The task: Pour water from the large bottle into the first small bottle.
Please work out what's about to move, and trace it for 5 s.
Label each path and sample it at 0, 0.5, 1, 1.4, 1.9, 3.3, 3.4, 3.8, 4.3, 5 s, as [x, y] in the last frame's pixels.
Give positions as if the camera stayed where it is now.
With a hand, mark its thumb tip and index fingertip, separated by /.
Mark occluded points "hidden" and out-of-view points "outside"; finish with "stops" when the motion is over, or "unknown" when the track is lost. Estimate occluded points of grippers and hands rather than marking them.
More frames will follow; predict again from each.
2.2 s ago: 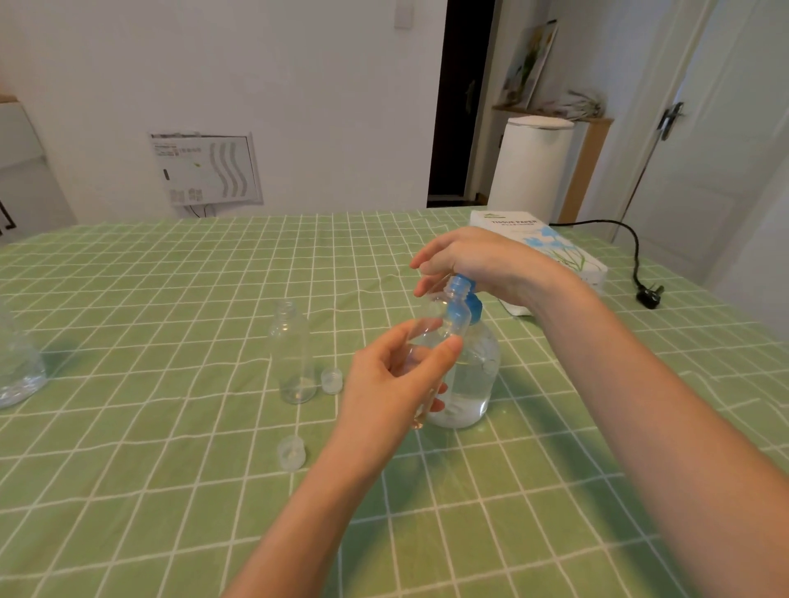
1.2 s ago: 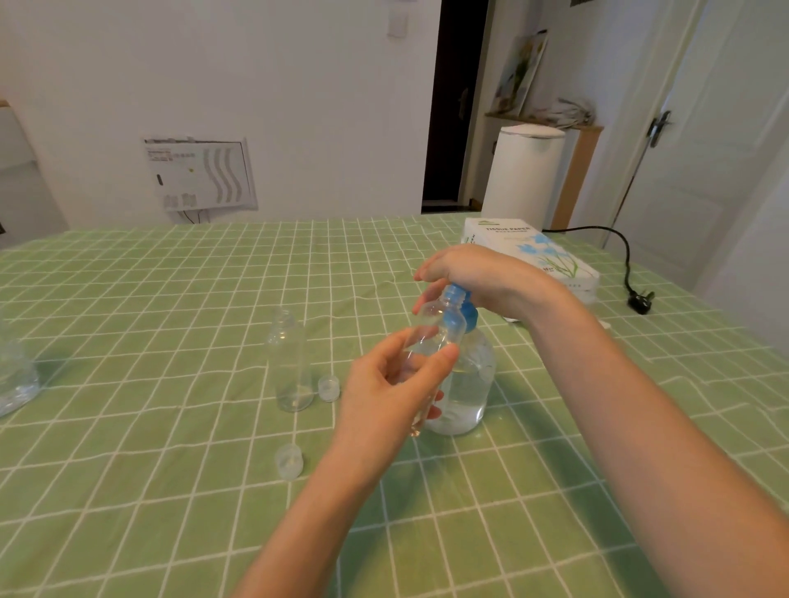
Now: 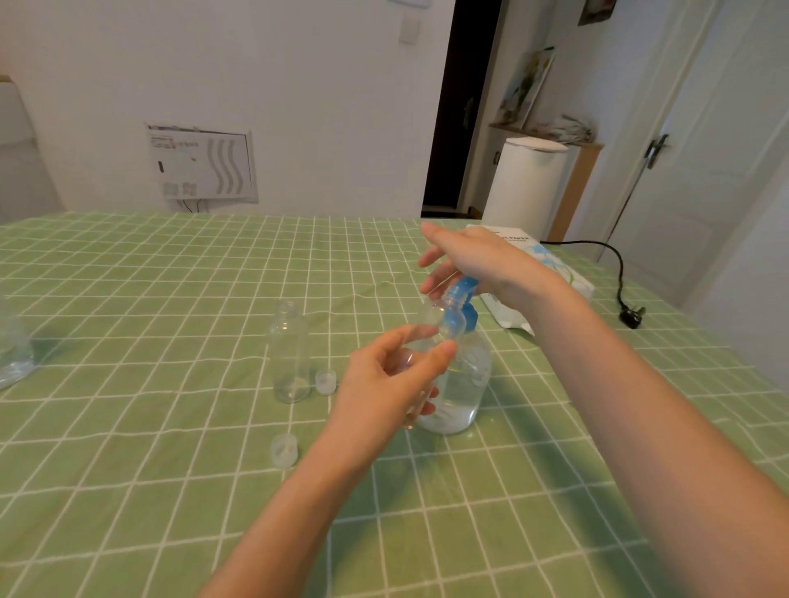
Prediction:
left hand: [455, 343]/[448, 324] [452, 342]/[445, 320] [447, 354]/[441, 332] [455, 346]/[451, 322] [449, 356]/[445, 334] [451, 354]/[446, 332] [451, 355]/[446, 333] [453, 350]/[449, 326] [450, 358]/[445, 332] [450, 360]/[445, 334]
right hand: [420, 222]/[416, 266] [408, 258]/[412, 290] [407, 288]/[411, 291] [410, 273]/[411, 278] [409, 283]/[400, 288] [402, 285]/[395, 289] [402, 288]/[396, 292] [396, 269]/[395, 257] [409, 286]/[398, 273] [407, 302]/[402, 272]

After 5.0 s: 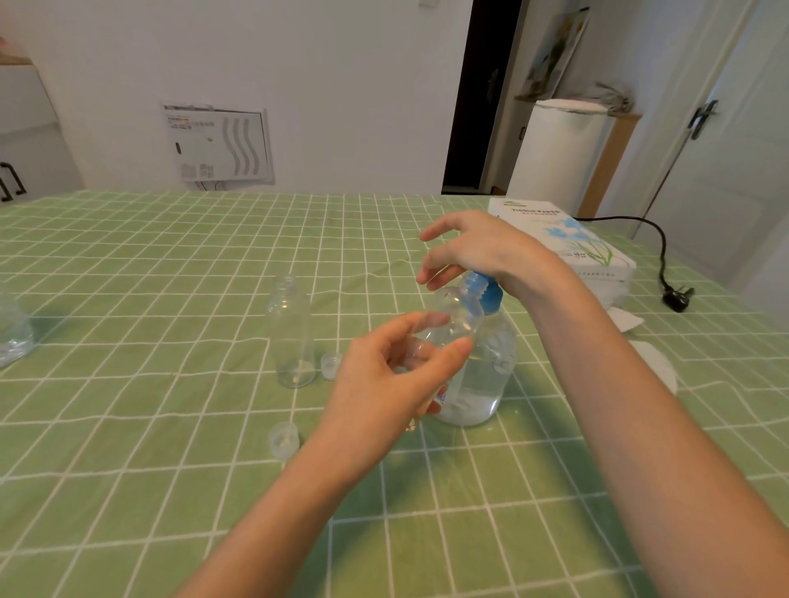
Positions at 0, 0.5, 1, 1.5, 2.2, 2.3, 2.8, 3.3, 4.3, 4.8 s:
right hand: [422, 279]/[417, 245] [423, 250]/[416, 239] [426, 250]/[417, 242] [429, 261]/[413, 251] [425, 252]/[415, 248] [423, 262]/[414, 259] [423, 246]/[416, 243] [427, 260]/[415, 258] [431, 242]/[423, 243] [427, 257]/[419, 263]

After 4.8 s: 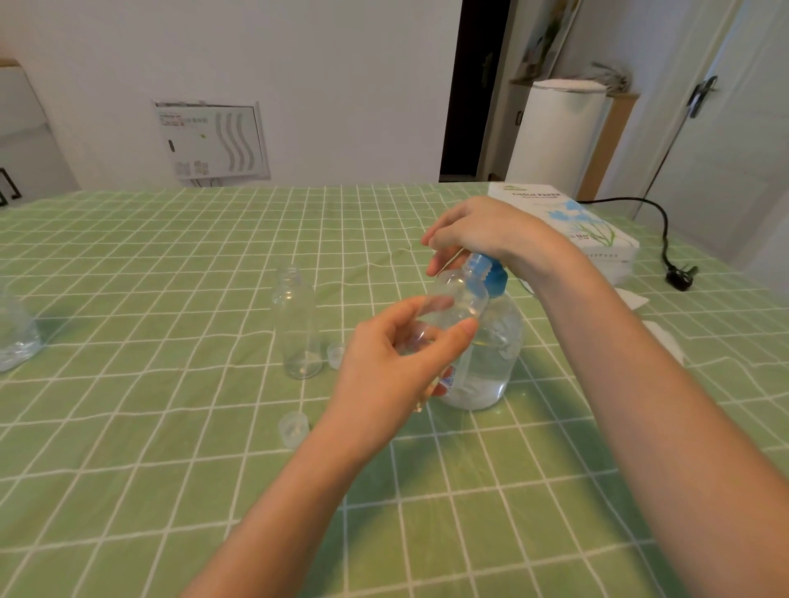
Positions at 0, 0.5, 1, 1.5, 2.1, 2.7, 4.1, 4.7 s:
right hand: [430, 244]/[421, 250] [444, 199]/[433, 200] [428, 221]/[418, 252] [445, 253]/[415, 265] [439, 241]/[413, 255] [432, 238]/[420, 247] [435, 254]/[412, 264] [442, 243]/[413, 252]

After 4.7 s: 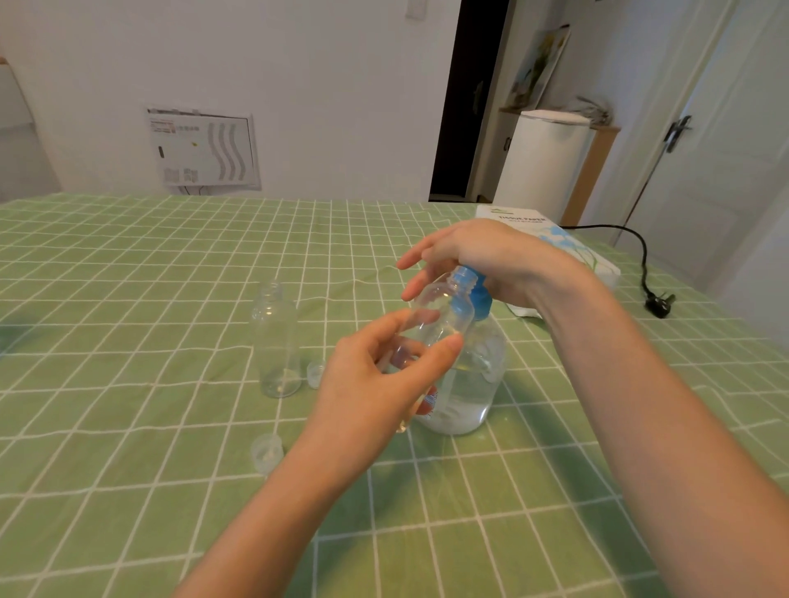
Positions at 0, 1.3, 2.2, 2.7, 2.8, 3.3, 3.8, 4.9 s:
right hand: [428, 263]/[398, 271] [415, 251]/[403, 256] [434, 241]/[409, 261] [439, 251]/[408, 269] [441, 248]/[410, 264] [424, 250]/[414, 260] [416, 251]/[419, 255] [420, 251]/[424, 253]

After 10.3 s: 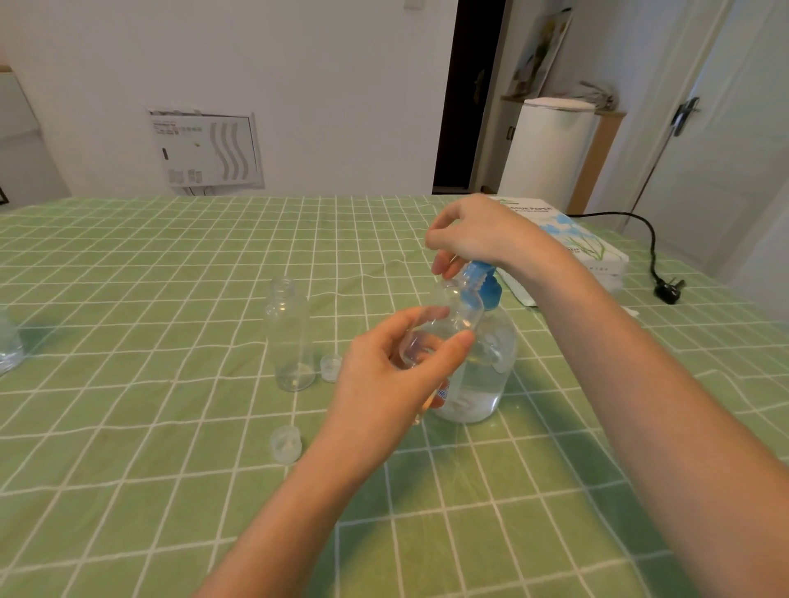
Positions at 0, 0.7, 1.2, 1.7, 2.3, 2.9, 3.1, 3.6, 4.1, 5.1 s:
right hand: [428, 240]/[427, 247] [428, 240]/[423, 246] [430, 249]/[423, 255] [428, 233]/[417, 237] [424, 226]/[417, 227] [424, 246]/[414, 249] [424, 232]/[414, 236] [428, 246]/[425, 250] [423, 234]/[416, 234] [424, 237]/[415, 238]

